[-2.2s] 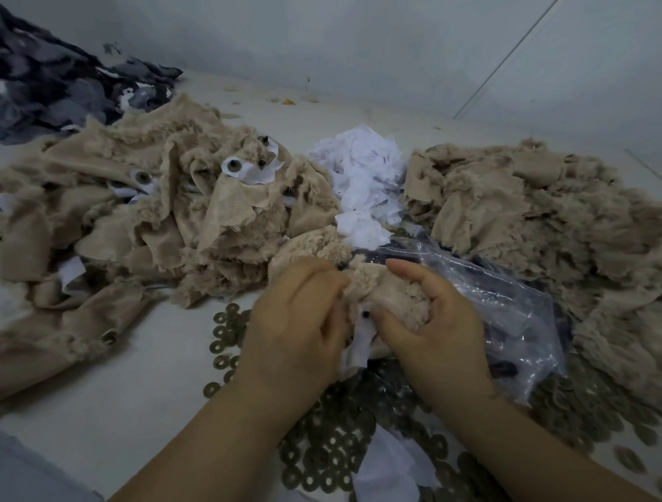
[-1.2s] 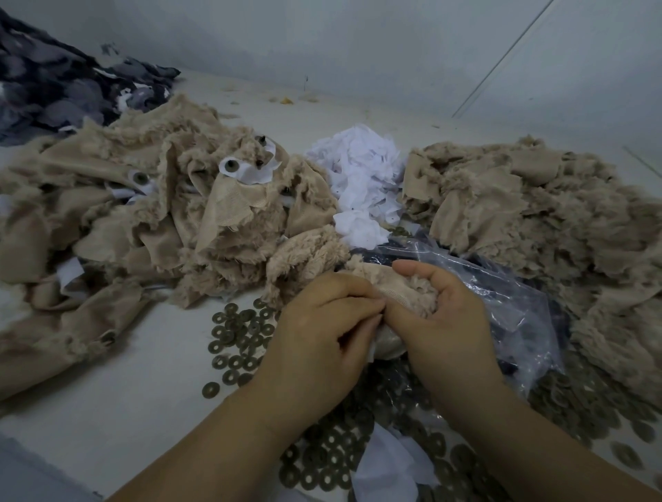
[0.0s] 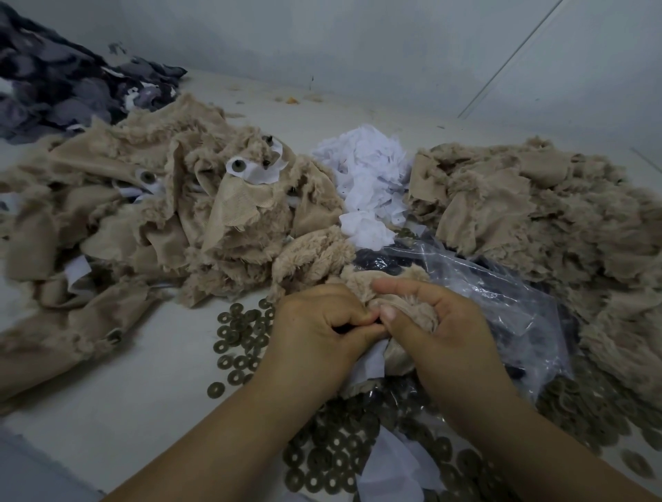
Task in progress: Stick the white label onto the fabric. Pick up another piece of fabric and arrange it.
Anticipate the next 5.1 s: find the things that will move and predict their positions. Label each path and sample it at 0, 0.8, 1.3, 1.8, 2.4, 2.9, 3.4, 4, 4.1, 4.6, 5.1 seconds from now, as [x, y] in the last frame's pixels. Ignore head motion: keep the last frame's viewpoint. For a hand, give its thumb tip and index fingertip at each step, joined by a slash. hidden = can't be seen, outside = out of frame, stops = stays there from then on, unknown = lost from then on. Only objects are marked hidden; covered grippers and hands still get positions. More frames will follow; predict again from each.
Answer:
tan furry fabric piece: [388, 319] [392, 319] [396, 317] [354, 296] [382, 251] [324, 207] [331, 219] [321, 218] [323, 213] [330, 225] [302, 243]
white label: [371, 360] [377, 347] [390, 349] [334, 268] [378, 254] hidden hidden hidden hidden hidden [327, 211]
tan furry fabric piece: [463, 225] [463, 225] [463, 225] [463, 225] [463, 225] [463, 225] [463, 225] [463, 225] [463, 225] [470, 219] [431, 215]
left hand: [388, 316]/[377, 321] [380, 303]/[376, 308] [390, 308]/[387, 310] [329, 259]/[340, 225] [382, 276]/[374, 214] [329, 220]/[323, 192] [323, 222]/[326, 212] [324, 230]/[325, 238] [331, 226]/[326, 235] [368, 244]/[350, 251] [404, 256]/[395, 240]
right hand: [379, 308]/[371, 290] [385, 292]/[379, 275] [397, 292]/[388, 275] [382, 300]/[403, 231] [386, 294]/[375, 268] [389, 294]/[375, 267] [410, 285]/[399, 257] [376, 282]/[368, 254] [384, 265]/[376, 242] [427, 246]/[448, 247] [408, 252]/[420, 227]

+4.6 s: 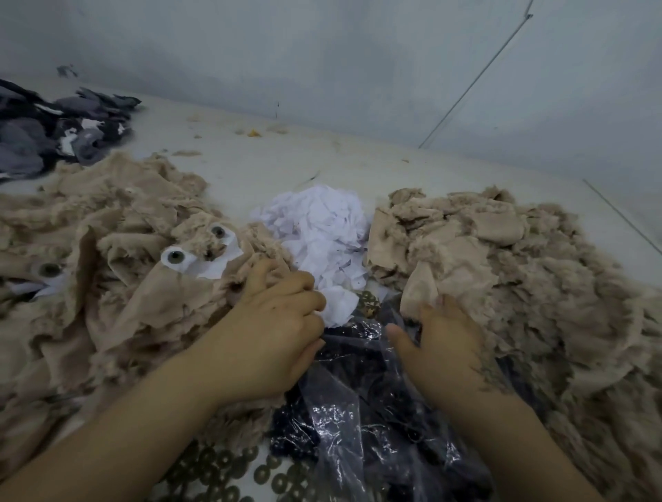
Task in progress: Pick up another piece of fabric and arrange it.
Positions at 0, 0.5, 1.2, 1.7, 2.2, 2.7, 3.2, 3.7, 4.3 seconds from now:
tan furry fabric piece: [264, 347] [229, 375] stops
tan furry fabric piece: [429, 293] [381, 318] [404, 359] [384, 385] [370, 367] [390, 361] [388, 369] [378, 375] [386, 384]
left hand: [318, 338]/[300, 343] [356, 357]/[347, 335] [367, 395]/[388, 400] [331, 362]/[344, 388] [342, 313]/[342, 341] [371, 310]/[346, 344] [368, 311]/[365, 332] [353, 308]/[356, 337] [364, 325]/[364, 350]
right hand: [386, 324]/[410, 318] [359, 357]/[367, 340] [387, 338]/[375, 325] [371, 347]/[369, 370] [402, 329]/[369, 333] [415, 315]/[378, 320] [397, 331]/[361, 330] [399, 330]/[359, 327] [392, 328]/[360, 334]

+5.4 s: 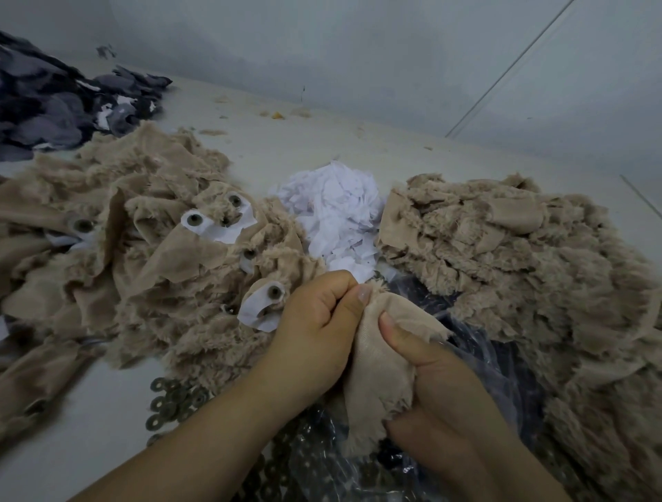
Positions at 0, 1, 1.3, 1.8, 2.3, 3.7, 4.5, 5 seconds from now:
left hand: [365, 281]/[346, 322] [373, 294]/[355, 326] [364, 298]/[359, 322] [367, 297]/[365, 320] [360, 291]/[364, 311] [377, 309]/[374, 320] [376, 310]/[376, 311] [381, 318]/[376, 314]
right hand: [376, 312]/[342, 308] [374, 316]/[341, 313] [450, 299]/[441, 313] [446, 336]/[440, 336] [426, 351]/[417, 354] [383, 320]/[371, 303] [377, 319]/[422, 275] [380, 334]/[377, 305]

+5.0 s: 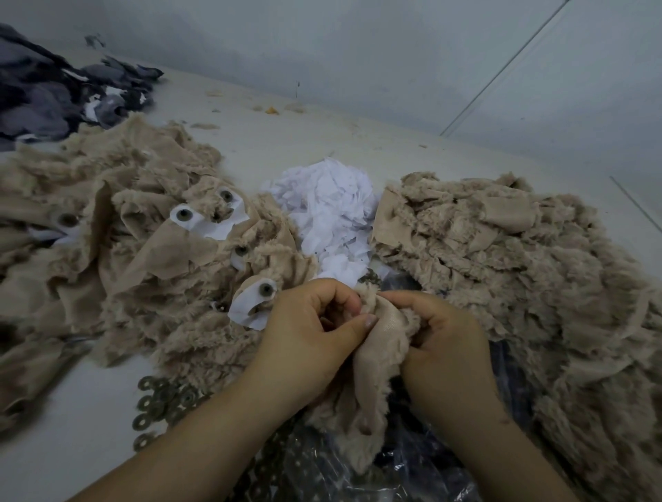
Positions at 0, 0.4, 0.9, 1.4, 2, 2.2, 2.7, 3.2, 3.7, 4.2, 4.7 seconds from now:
tan furry fabric piece: [372, 367] [377, 371] [377, 372] [380, 373] [388, 377] [386, 378] [377, 379] [391, 322] [384, 312] [378, 308] [366, 321]
left hand: [373, 317]/[368, 313] [372, 315]/[368, 312] [373, 316]/[370, 311] [363, 314]/[367, 317] [369, 317]/[377, 315] [375, 318]/[380, 307] [379, 325]/[380, 308] [402, 353]/[386, 311] [386, 402]/[396, 404] [356, 385]/[380, 402] [386, 473]/[380, 455]
right hand: [372, 333]/[370, 303] [375, 304]/[361, 318] [382, 314]/[374, 308] [384, 310]/[380, 311] [378, 316]/[374, 314] [383, 311]/[376, 313] [381, 313]/[373, 318] [421, 286]/[408, 285] [406, 294]/[402, 292] [405, 294]/[402, 297] [392, 299]/[393, 294]

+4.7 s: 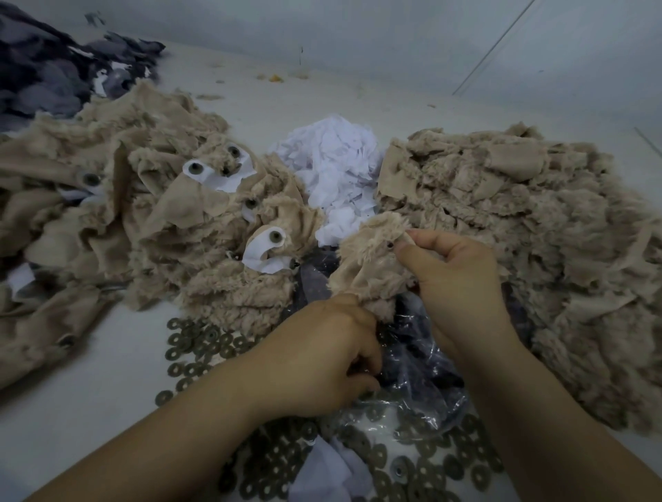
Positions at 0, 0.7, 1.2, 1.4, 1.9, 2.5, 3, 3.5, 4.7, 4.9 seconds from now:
tan furry fabric piece: [370, 263] [363, 274] [365, 274] [364, 272] [372, 288] [367, 294] [361, 300] [359, 301] [388, 298] [384, 299]
left hand: [389, 388]/[384, 375] [384, 398]/[381, 390] [399, 406]/[389, 416] [401, 371]/[398, 377] [352, 264]/[360, 258] [341, 270]/[349, 255] [353, 279]/[356, 261] [358, 286]/[349, 262] [396, 485]/[396, 466] [423, 483]/[439, 453]
right hand: [394, 240]/[396, 236] [377, 244]/[382, 240] [381, 244]/[382, 242] [378, 249]/[379, 245] [363, 261]/[362, 264] [354, 273]/[355, 276] [355, 265]/[346, 272] [354, 264]/[346, 273] [418, 266]/[423, 279] [409, 275]/[414, 285]

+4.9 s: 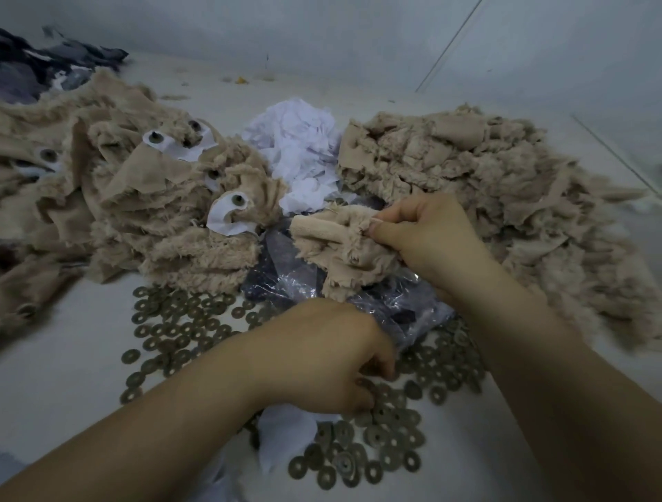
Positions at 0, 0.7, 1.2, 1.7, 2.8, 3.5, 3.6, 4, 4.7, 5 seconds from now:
olive plastic washer: hidden hidden hidden [368, 328] [335, 246] [333, 242] stops
left hand: [384, 399]/[400, 376] [414, 366]/[417, 345] [396, 363]/[376, 349] [385, 340]/[383, 329] [332, 250]/[332, 247] [340, 253]/[334, 260] [340, 249]/[340, 251] [320, 237]/[334, 239] stops
right hand: [365, 223]/[369, 229] [363, 231]/[368, 238] [361, 233]/[366, 238] [362, 233]/[365, 237] [339, 234]/[335, 240] [336, 241]/[331, 250] [339, 231]/[334, 242] [338, 232]/[336, 235] [338, 231]/[340, 238] [337, 237]/[339, 237]

